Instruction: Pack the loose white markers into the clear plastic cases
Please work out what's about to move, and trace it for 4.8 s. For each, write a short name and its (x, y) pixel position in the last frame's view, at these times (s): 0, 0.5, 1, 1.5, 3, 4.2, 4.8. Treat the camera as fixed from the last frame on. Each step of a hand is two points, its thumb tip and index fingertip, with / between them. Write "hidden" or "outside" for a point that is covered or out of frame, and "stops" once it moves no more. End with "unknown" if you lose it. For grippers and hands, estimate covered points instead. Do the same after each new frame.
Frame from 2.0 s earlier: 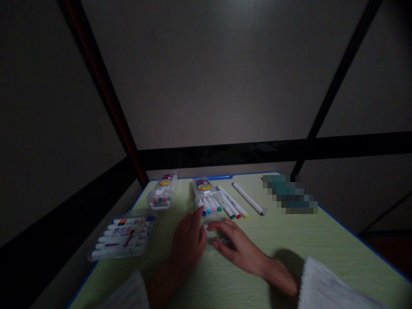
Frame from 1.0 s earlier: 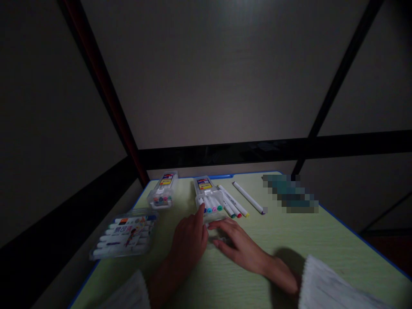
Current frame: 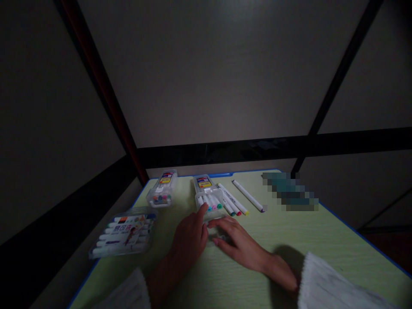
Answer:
white marker with purple end: (248, 196) (248, 196) (248, 196) (248, 195) (248, 196) (246, 192) (262, 201)
left hand: (203, 224)/(208, 208) (201, 223)/(207, 209) (202, 224)/(207, 217) stops
right hand: (215, 240)/(208, 229) (214, 240)/(208, 229) (220, 232)/(217, 235) (254, 203)/(252, 205) (255, 208)/(262, 212) (254, 196)/(260, 200) (266, 198)/(274, 201)

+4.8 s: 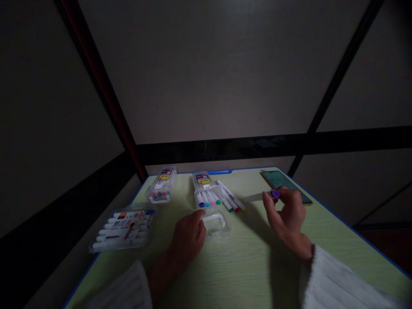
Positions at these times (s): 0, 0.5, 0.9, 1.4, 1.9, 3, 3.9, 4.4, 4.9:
white marker with purple end: (260, 197) (261, 201) (260, 203) (259, 203) (252, 203) (235, 203) (227, 204) (225, 202) (223, 202)
left hand: (200, 222)/(206, 216) (200, 222)/(206, 216) (200, 222)/(206, 216) (200, 223)/(207, 222) (200, 223)/(207, 224) stops
right hand: (263, 194)/(271, 197) (263, 200)/(273, 203) (262, 201)/(271, 203) (265, 203)/(274, 199) (266, 206)/(272, 198) (248, 214)/(243, 206) (237, 218)/(231, 211) (233, 217)/(228, 208) (233, 216)/(228, 208)

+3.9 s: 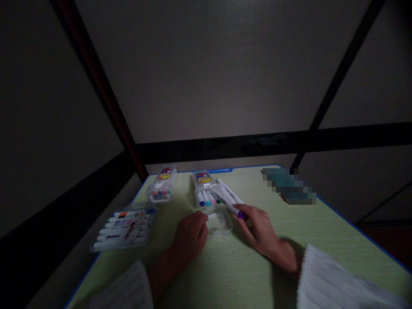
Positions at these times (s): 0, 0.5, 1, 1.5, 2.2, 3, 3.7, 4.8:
white marker with purple end: (227, 203) (225, 201) (224, 200) (222, 200) (219, 199) (219, 197) (216, 196) (214, 195)
left hand: (202, 223)/(209, 224) (202, 223)/(209, 224) (202, 223)/(209, 224) (203, 223)/(210, 225) (211, 230)/(222, 222) (216, 234)/(226, 222) (216, 232)/(224, 218) (215, 232)/(222, 217)
right hand: (237, 217)/(232, 210) (234, 216)/(229, 207) (233, 215)/(228, 207) (233, 214)/(228, 207) (229, 215)/(224, 207) (229, 215)/(226, 206) (227, 216)/(220, 202) (227, 215)/(219, 205)

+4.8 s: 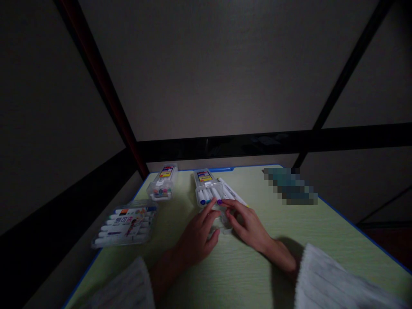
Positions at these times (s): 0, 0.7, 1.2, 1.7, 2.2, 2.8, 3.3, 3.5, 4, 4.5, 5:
white marker with yellow end: (232, 192) (232, 192) (232, 192) (232, 192) (232, 192) (233, 193) (234, 192) (234, 193) (234, 188) (236, 187) (241, 190)
right hand: (229, 213)/(220, 203) (227, 214)/(218, 199) (227, 213)/(217, 198) (227, 213)/(218, 199) (236, 205)/(232, 203) (243, 206)/(242, 199) (242, 204)/(245, 204) (243, 202)/(246, 203) (244, 195)/(245, 195) (244, 194)/(244, 190) (250, 196)/(247, 191)

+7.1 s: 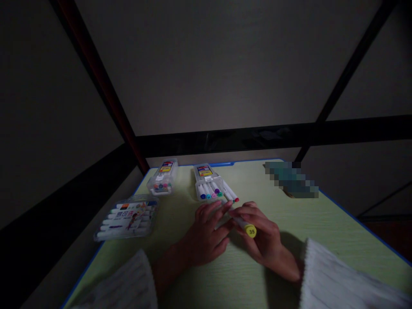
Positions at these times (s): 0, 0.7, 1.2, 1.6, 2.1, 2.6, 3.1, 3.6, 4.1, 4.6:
white marker with yellow end: (237, 220) (229, 211) (226, 205) (223, 203) (219, 201) (216, 196) (214, 193) (213, 191) stops
left hand: (225, 237)/(235, 223) (219, 227)/(228, 210) (217, 223)/(226, 207) (217, 222)/(226, 207) (215, 220)/(223, 203) (212, 218)/(216, 206) (210, 222)/(219, 214) (211, 219)/(218, 204) (208, 216)/(216, 206) (208, 216)/(216, 205)
right hand: (238, 226)/(236, 224) (234, 226)/(234, 218) (232, 221)/(237, 209) (236, 225)/(225, 221) (234, 224)/(218, 217) (231, 222)/(216, 214) (228, 219)/(212, 208) (227, 219)/(211, 206) (226, 218)/(209, 205) (225, 217)/(208, 203)

